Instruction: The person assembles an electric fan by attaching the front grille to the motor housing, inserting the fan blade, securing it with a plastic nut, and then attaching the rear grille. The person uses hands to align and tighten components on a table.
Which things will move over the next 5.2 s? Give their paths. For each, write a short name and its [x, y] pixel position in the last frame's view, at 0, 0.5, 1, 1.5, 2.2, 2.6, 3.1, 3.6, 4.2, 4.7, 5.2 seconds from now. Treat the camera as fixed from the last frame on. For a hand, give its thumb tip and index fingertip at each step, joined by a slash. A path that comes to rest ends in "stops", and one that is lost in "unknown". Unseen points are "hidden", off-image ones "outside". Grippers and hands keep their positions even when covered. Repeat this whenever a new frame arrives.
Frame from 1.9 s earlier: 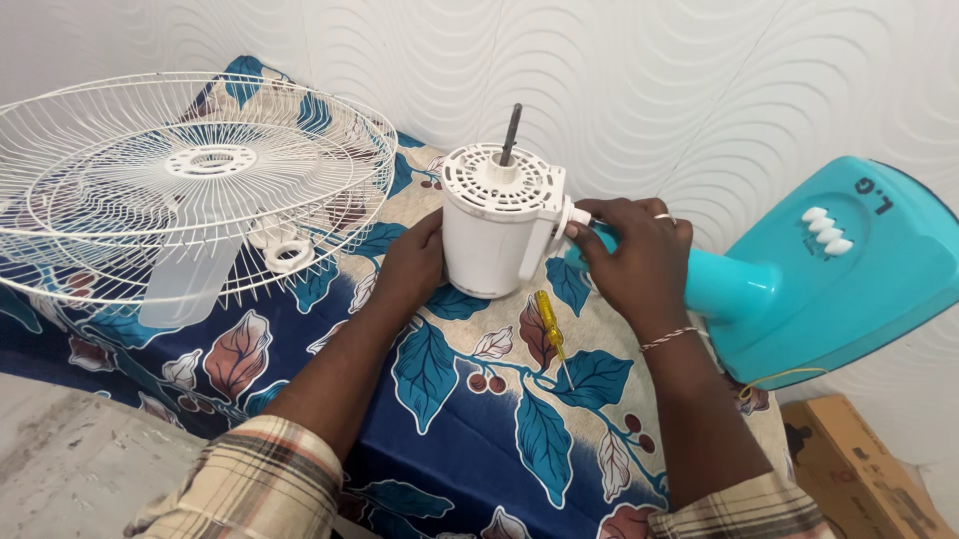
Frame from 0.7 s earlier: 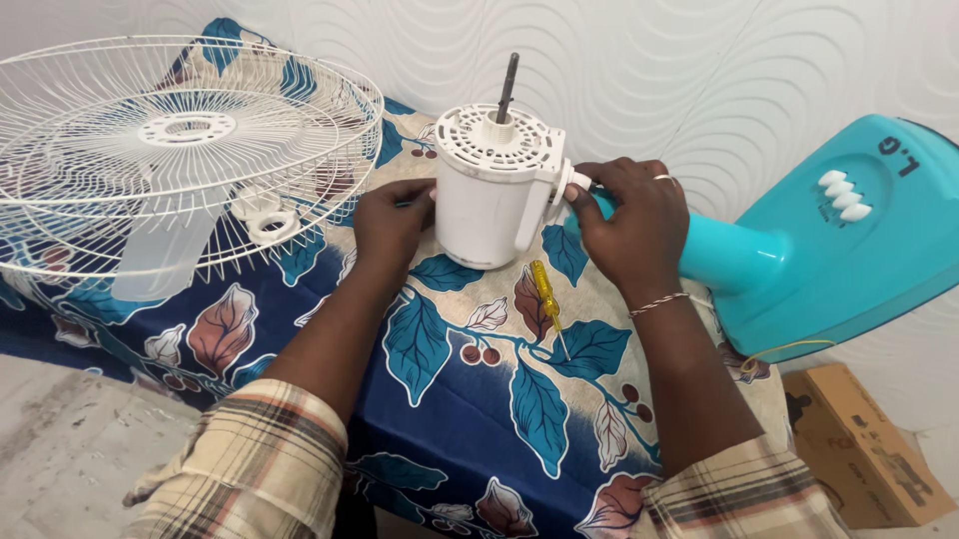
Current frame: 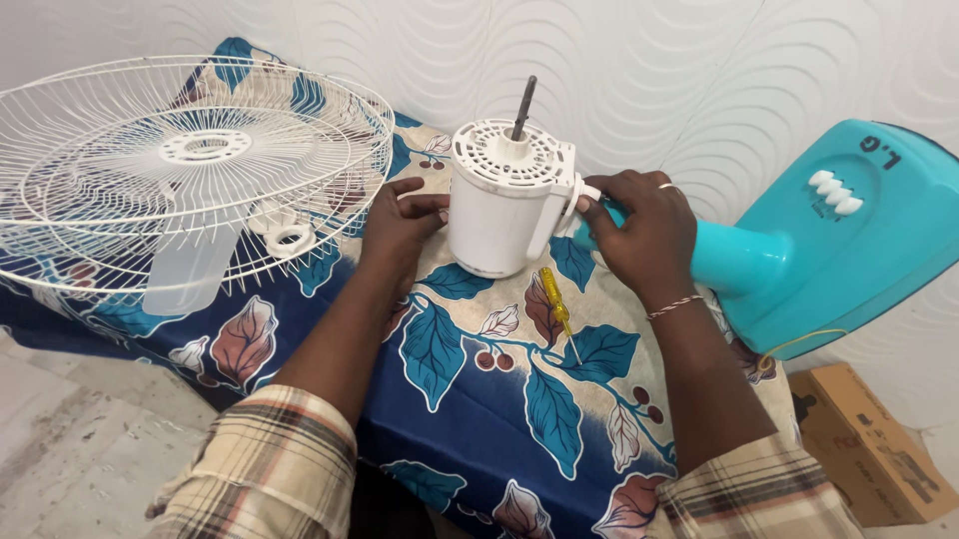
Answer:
left hand: [443, 216]/[422, 182] [439, 200]/[422, 188] [447, 209]/[438, 197] [444, 205]/[442, 201] [452, 211]/[432, 186] [448, 210]/[431, 184] [451, 213]/[445, 196] [435, 190]/[428, 198] [443, 201]/[433, 196] [444, 207]/[431, 187] [418, 183]/[437, 200]

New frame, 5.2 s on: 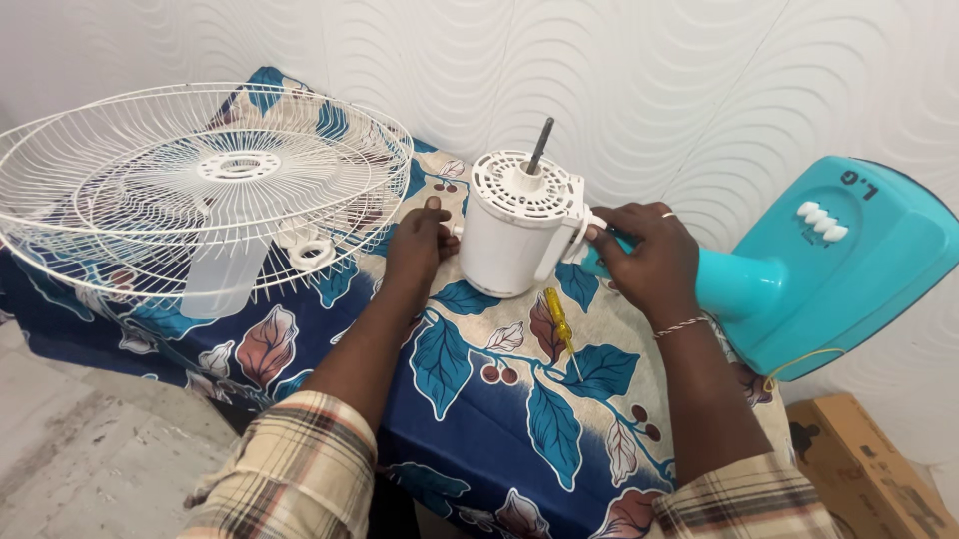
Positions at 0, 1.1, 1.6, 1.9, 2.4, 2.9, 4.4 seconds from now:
left hand: [434, 203]/[450, 219] [449, 213]/[452, 207] [444, 214]/[445, 219] [455, 224]/[455, 214] [446, 209]/[435, 208] [459, 218]/[437, 214] [457, 236]/[438, 203]

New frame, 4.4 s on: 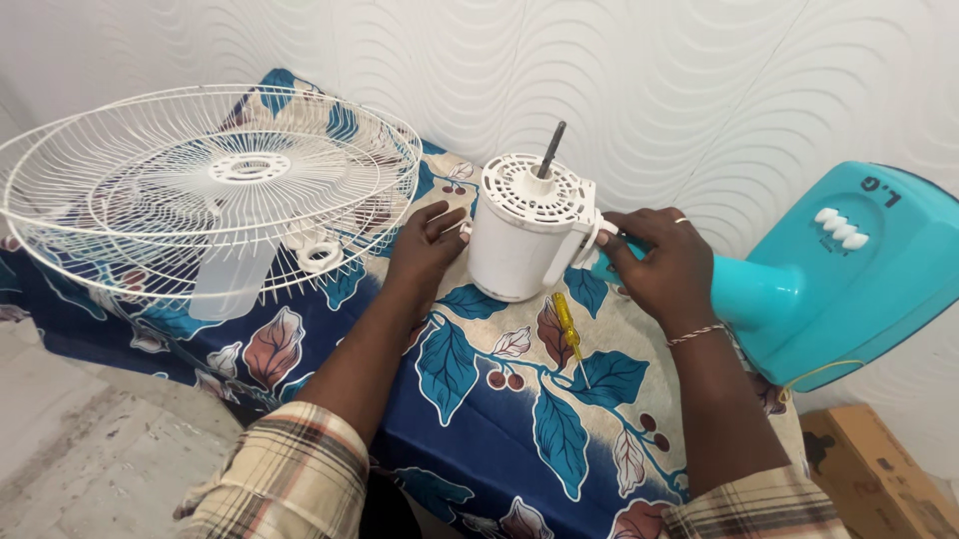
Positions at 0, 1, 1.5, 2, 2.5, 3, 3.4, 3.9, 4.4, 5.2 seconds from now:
teal fan stand with white motor: [718, 289] [698, 288] [703, 282] [701, 282] [701, 284] [700, 283] [697, 285] [696, 286] [700, 287] [718, 284]
left hand: [465, 238]/[447, 205] [439, 278]/[438, 260] [477, 217]/[463, 240] [469, 240]/[476, 223] [470, 228]/[468, 222] [465, 245]/[468, 208] [472, 215]/[467, 224] [481, 223]/[478, 215] [499, 223]/[487, 207] [467, 223]/[450, 237]
right hand: [597, 236]/[604, 220] [589, 225]/[621, 186] [553, 234]/[596, 198] [552, 229]/[596, 194] [548, 232]/[594, 200] [550, 232]/[592, 198] [661, 207]/[667, 239] [648, 213]/[651, 249] [657, 211]/[655, 249] [608, 212]/[609, 216]

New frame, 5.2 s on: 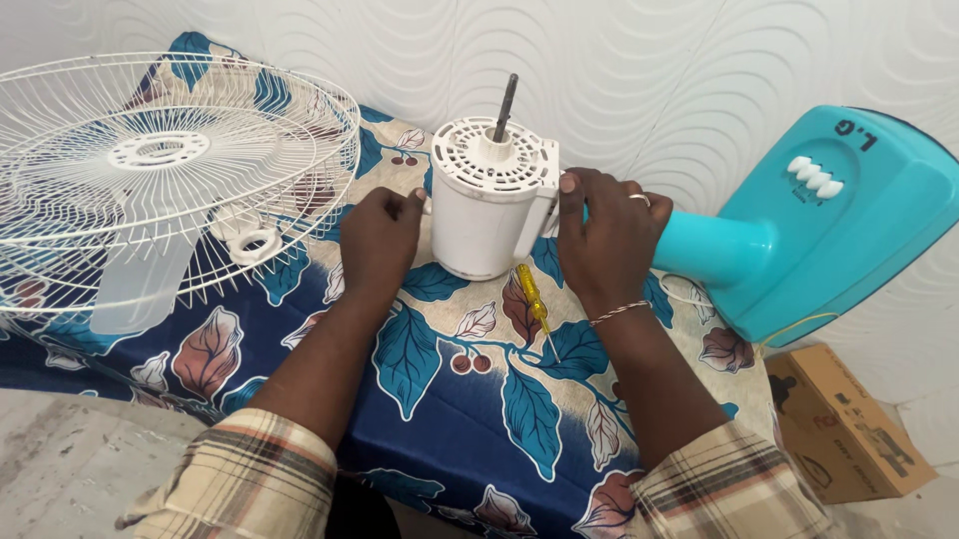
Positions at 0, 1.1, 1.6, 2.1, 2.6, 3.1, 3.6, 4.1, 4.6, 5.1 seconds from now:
white wire rear grille with ring hub: [157, 151] [157, 151] [157, 151] [157, 151] [157, 151] [164, 158] outside [459, 61] [501, 137] [494, 159]
teal fan stand with white motor: [682, 244] [685, 247] [681, 246] [639, 268] stops
left hand: [420, 198]/[404, 214] [421, 222]/[408, 181] [417, 199]/[413, 196] [370, 246]/[370, 223] [35, 177]/outside outside outside [174, 51]/[160, 13] [267, 127]/[249, 99] [263, 140]/[246, 114]
right hand: [565, 175]/[567, 180] [568, 176]/[570, 185] [575, 175]/[575, 192] [569, 165]/[571, 156] [342, 167]/[368, 156] [317, 162]/[343, 174] [431, 59]/[423, 43] [742, 117]/[713, 120] [754, 206]/[729, 200] [742, 218]/[716, 217]

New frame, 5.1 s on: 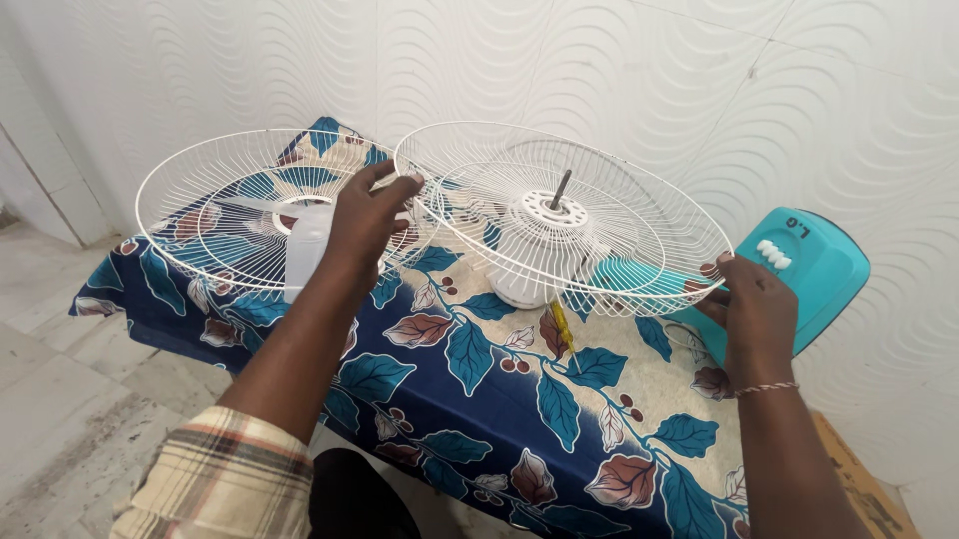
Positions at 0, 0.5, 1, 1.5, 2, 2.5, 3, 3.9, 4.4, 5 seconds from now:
white wire rear grille with ring hub: [554, 210] [549, 216] [548, 215] [545, 221] [544, 218] [544, 221] [538, 221] [541, 221] [541, 227] [534, 231]
left hand: [417, 183]/[395, 167] [398, 157]/[392, 164] [402, 189]/[391, 194] [400, 200]/[388, 235] [400, 207]/[386, 249] [401, 153]/[397, 156] [398, 144]/[405, 148] [401, 152]/[400, 158] [421, 160]/[407, 135] [517, 265]/[516, 221]
right hand: [727, 261]/[711, 262] [732, 276]/[710, 281] [728, 247]/[709, 240] [705, 232]/[682, 221] [700, 221]/[685, 214] [722, 223]/[684, 222] [697, 241]/[675, 237] [692, 234]/[684, 241] [682, 238]/[707, 226] [550, 234]/[560, 198]

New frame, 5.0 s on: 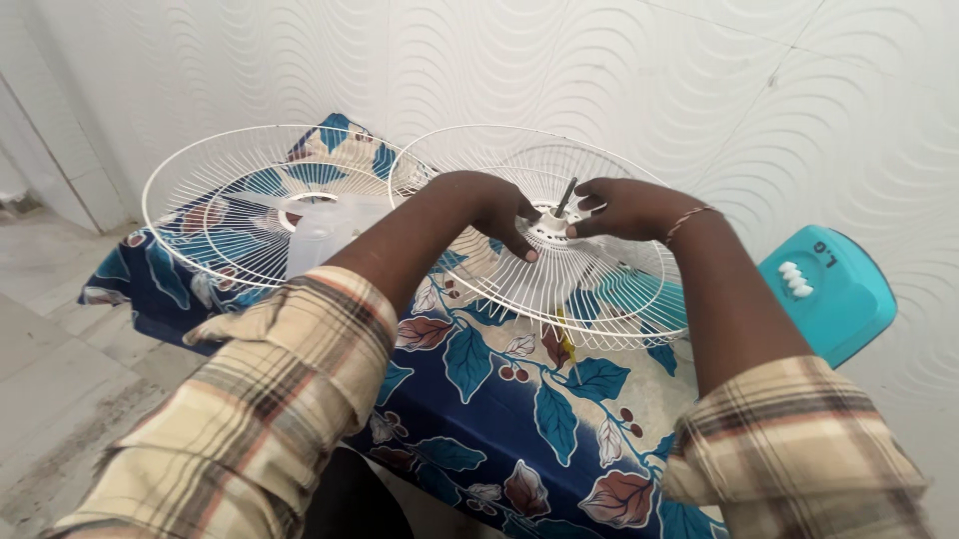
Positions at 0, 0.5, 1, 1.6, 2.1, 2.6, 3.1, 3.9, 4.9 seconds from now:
translucent plastic fan blade: [315, 219] [315, 219] [315, 219] [294, 214] stops
white plastic ring nut: [370, 262] [370, 262] [370, 262] [370, 262] [378, 267] [380, 237] [367, 93] [575, 186] [556, 208]
left hand: [532, 265]/[532, 217] [497, 215]/[496, 192] [386, 214]/[377, 198] [355, 242]/[362, 234] [378, 269]/[391, 259] [383, 256]/[384, 228] [375, 93]/[355, 85] [576, 202]/[583, 167] [554, 220]/[549, 185]
right hand: [568, 234]/[581, 193] [572, 245]/[575, 216] [574, 246]/[577, 215] [573, 244]/[577, 215] [572, 243]/[576, 215] [571, 244]/[574, 215] [568, 249]/[570, 219] [567, 251]/[575, 220] [563, 241]/[560, 196]

